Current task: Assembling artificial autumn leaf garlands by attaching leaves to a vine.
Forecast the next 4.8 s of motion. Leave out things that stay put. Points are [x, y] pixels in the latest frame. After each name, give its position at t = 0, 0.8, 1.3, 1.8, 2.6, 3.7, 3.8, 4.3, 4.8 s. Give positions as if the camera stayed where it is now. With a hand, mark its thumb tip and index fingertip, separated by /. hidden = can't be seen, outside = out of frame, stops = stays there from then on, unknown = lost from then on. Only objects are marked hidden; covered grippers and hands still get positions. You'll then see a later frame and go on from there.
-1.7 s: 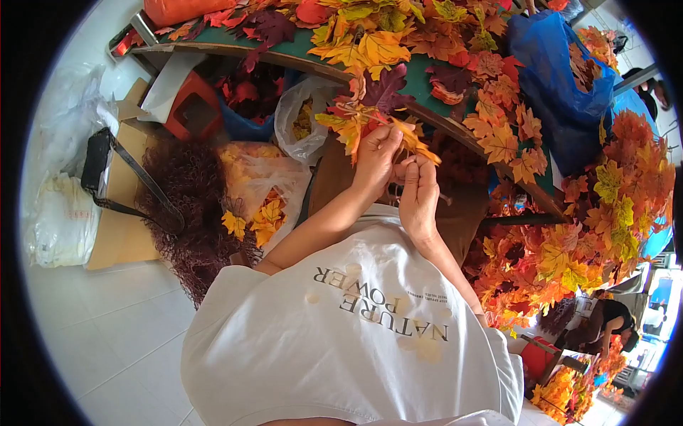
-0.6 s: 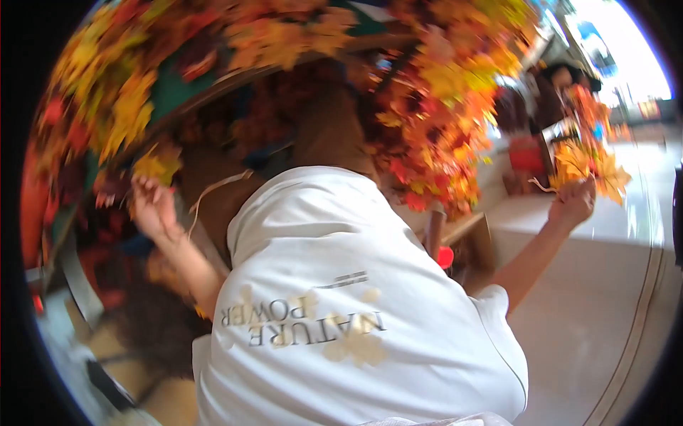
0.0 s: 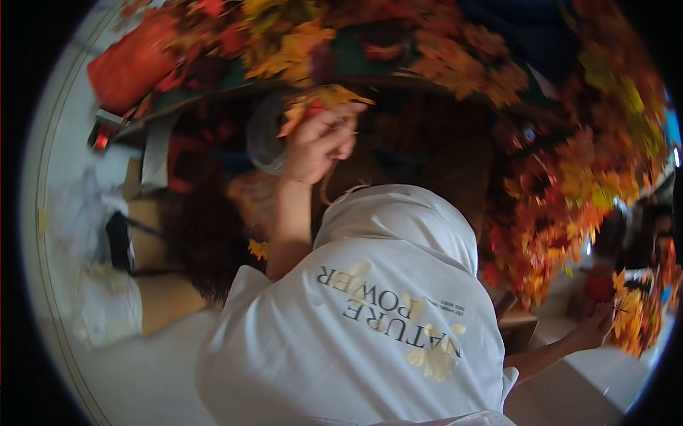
autumn leaf garland on brown vine: [318, 110] [319, 116] [324, 112] [321, 108] [321, 109] [316, 106] [313, 105] [312, 106] [285, 97]
orange maple leaf sprig: [625, 309] [392, 108] [394, 110] [391, 112] [361, 116] [350, 131] [347, 130] [347, 129] [300, 100]
yellow-green speckled leaf sprig: hidden hidden hidden hidden outside outside outside outside [431, 26]
left hand: [347, 127]/[359, 109] [382, 132]/[371, 126] [382, 131]/[375, 125] [382, 130]/[371, 122] [383, 140]/[388, 137] [346, 136]/[344, 136] [346, 137]/[343, 137] [348, 137]/[347, 137] [332, 113]/[333, 111]
right hand: [609, 306]/[612, 300] [398, 119]/[396, 117] [399, 120]/[395, 118] [393, 123]/[392, 122] [373, 121]/[377, 115] outside outside outside [388, 41]/[386, 37]

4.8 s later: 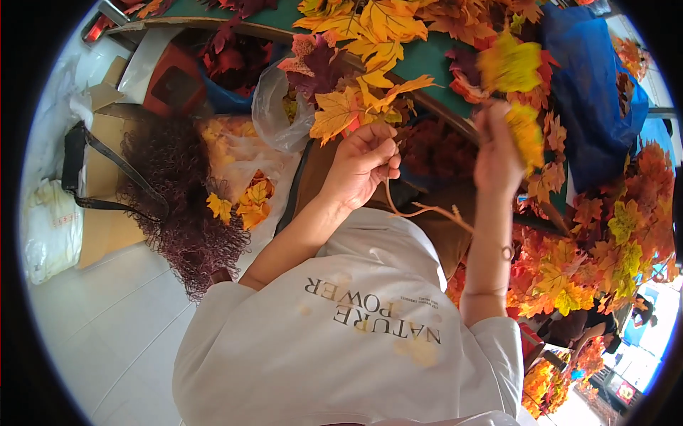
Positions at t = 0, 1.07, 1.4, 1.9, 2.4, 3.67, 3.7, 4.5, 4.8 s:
autumn leaf garland on brown vine: [347, 91] [359, 106] [360, 104] [359, 106] [360, 107] [364, 111] [363, 105] [351, 107] [350, 107]
orange maple leaf sprig: [363, 104] [384, 122] [388, 119] [387, 121] [390, 127] hidden hidden hidden hidden
yellow-green speckled leaf sprig: [514, 94] [431, 135] [425, 137] [426, 139] [435, 143] [362, 138] [359, 134] [349, 143] [348, 143]
left hand: [393, 142]/[393, 138] [408, 159]/[407, 148] [410, 161]/[409, 148] [408, 159]/[405, 150] [408, 163]/[408, 159] [408, 186]/[415, 192] [408, 170]/[416, 177] [408, 167]/[413, 170] [413, 172]/[417, 171]
right hand: [496, 109]/[495, 103] [426, 161]/[427, 153] [428, 160]/[421, 151] [425, 162]/[422, 153] [420, 166]/[423, 157] [409, 205]/[392, 216] [410, 198]/[392, 210] [513, 76]/[512, 69] [528, 57]/[524, 61]

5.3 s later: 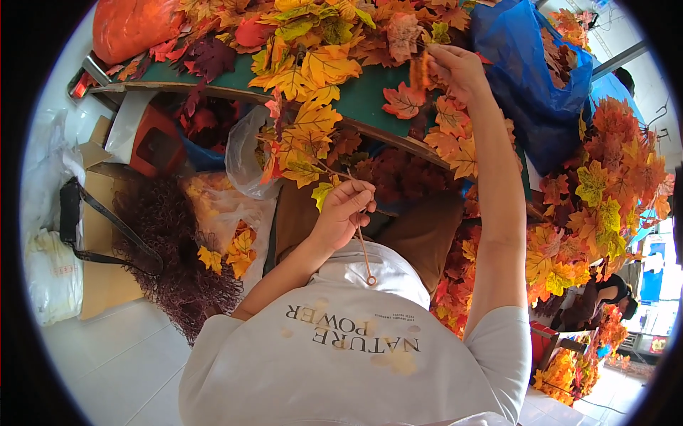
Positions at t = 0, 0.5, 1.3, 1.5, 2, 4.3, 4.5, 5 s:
autumn leaf garland on brown vine: [302, 144] [297, 144] [292, 148] [293, 148] [292, 145] [317, 149] [312, 151] [328, 149]
yellow-green speckled leaf sprig: [313, 181] [304, 183] [296, 185] [297, 184] [297, 185] [321, 184] [338, 180] [374, 170]
orange and pink leaf sprig: [411, 53] [417, 14] [366, 154] [366, 153] [368, 152] [394, 191] [396, 191] [350, 158]
orange and salmon leaf sprig: hidden hidden hidden hidden hidden [512, 164] [512, 164] [506, 150]
left hand: [365, 194]/[369, 190] [361, 186]/[361, 177] [360, 183]/[358, 170] [359, 183]/[357, 169] [361, 184]/[357, 171] [373, 207]/[370, 201] [367, 203]/[375, 195] [362, 191]/[367, 189]
right hand: [436, 43]/[430, 41] [443, 17]/[440, 17] [377, 176]/[378, 169] [377, 175]/[378, 169] [378, 176]/[379, 169] [466, 120]/[469, 111] [467, 118]/[469, 112] [515, 141]/[520, 143]

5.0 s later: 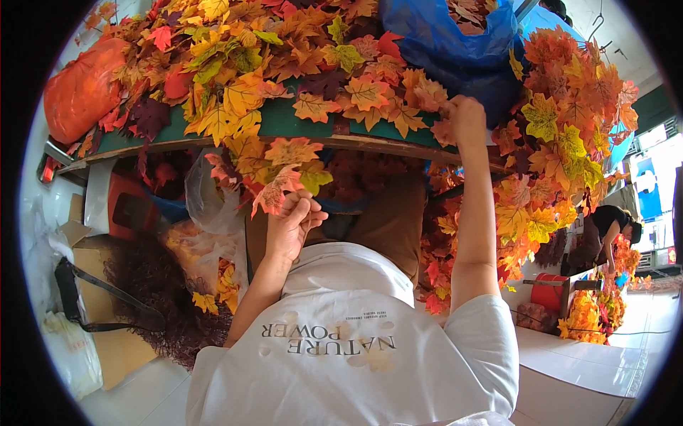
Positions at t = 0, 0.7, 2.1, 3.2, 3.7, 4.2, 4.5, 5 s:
autumn leaf garland on brown vine: [261, 170] [253, 174] [257, 176] [262, 180] [268, 179] [230, 172] [227, 176] [232, 180]
orange and pink leaf sprig: [284, 173] [291, 157] [328, 166] [305, 190] hidden hidden hidden hidden
orange and salmon leaf sprig: [440, 115] [358, 167] [352, 186] [347, 183] [332, 176] [256, 153] [261, 161] [256, 170]
red-orange maple leaf sprig: hidden hidden [312, 109] [312, 109] [305, 100] [372, 49] [316, 156] [307, 164]
left hand: [303, 199]/[308, 196] [310, 197]/[305, 177] [319, 205]/[308, 177] [322, 212]/[317, 182] [313, 207]/[318, 206] [291, 190]/[296, 186] [295, 191]/[299, 187] [304, 193]/[302, 191]
right hand: [448, 104]/[454, 104] [345, 172]/[343, 166] [331, 192]/[334, 174] [331, 206]/[326, 201] [296, 88]/[299, 82] [368, 58]/[370, 47] [315, 178]/[311, 171] [315, 179]/[306, 189]

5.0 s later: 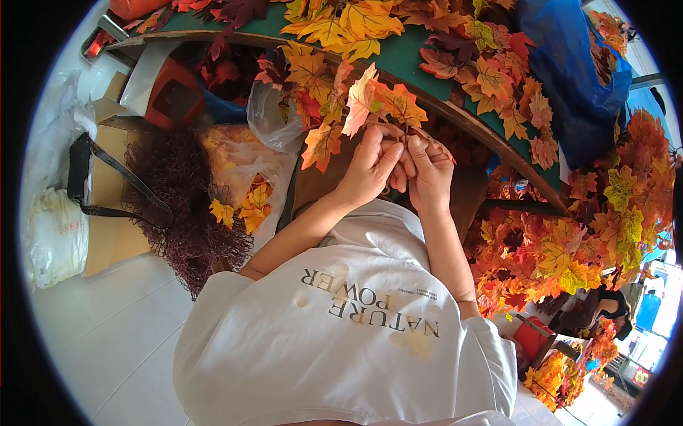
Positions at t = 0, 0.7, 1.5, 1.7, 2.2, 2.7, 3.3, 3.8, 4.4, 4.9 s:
autumn leaf garland on brown vine: [326, 98] [346, 101] [581, 229] [600, 227] [584, 194] [574, 192] [532, 225] [547, 277] [553, 355] hidden
red-orange maple leaf sprig: [413, 117] [422, 139] hidden hidden hidden hidden hidden hidden hidden hidden
left hand: [400, 145]/[399, 141] [400, 145]/[399, 144] [380, 383]/[421, 383] [464, 201]/[487, 179] [460, 179]/[470, 152] [453, 192]/[467, 171] [509, 276]/[509, 265] [547, 308]/[531, 247] [361, 159]/[374, 150] [201, 178]/[203, 173]
right hand: [417, 136]/[404, 142] [420, 154]/[420, 146] [672, 237]/[670, 242] unknown

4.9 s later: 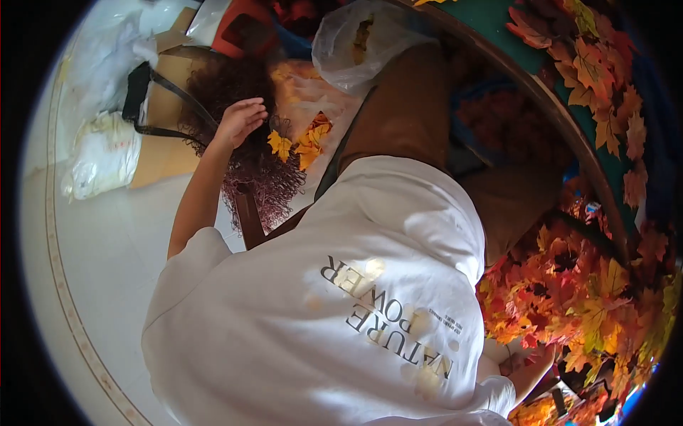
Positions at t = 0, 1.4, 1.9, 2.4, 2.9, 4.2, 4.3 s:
bundle of bare brown vines: hidden [429, 247] [425, 242] [432, 246] [448, 270] [522, 229] [523, 226]
left hand: [264, 102]/[268, 98] [526, 283]/[530, 285] [524, 257]/[525, 262] [527, 255]/[530, 262] [529, 223]/[528, 221] [587, 282]/[577, 285] [594, 271]/[585, 274]
right hand: [521, 241]/[517, 237] [443, 256]/[445, 259] [442, 234]/[445, 237] [451, 231]/[446, 233] [447, 295]/[449, 289] [465, 287]/[465, 279] [466, 288]/[463, 281]

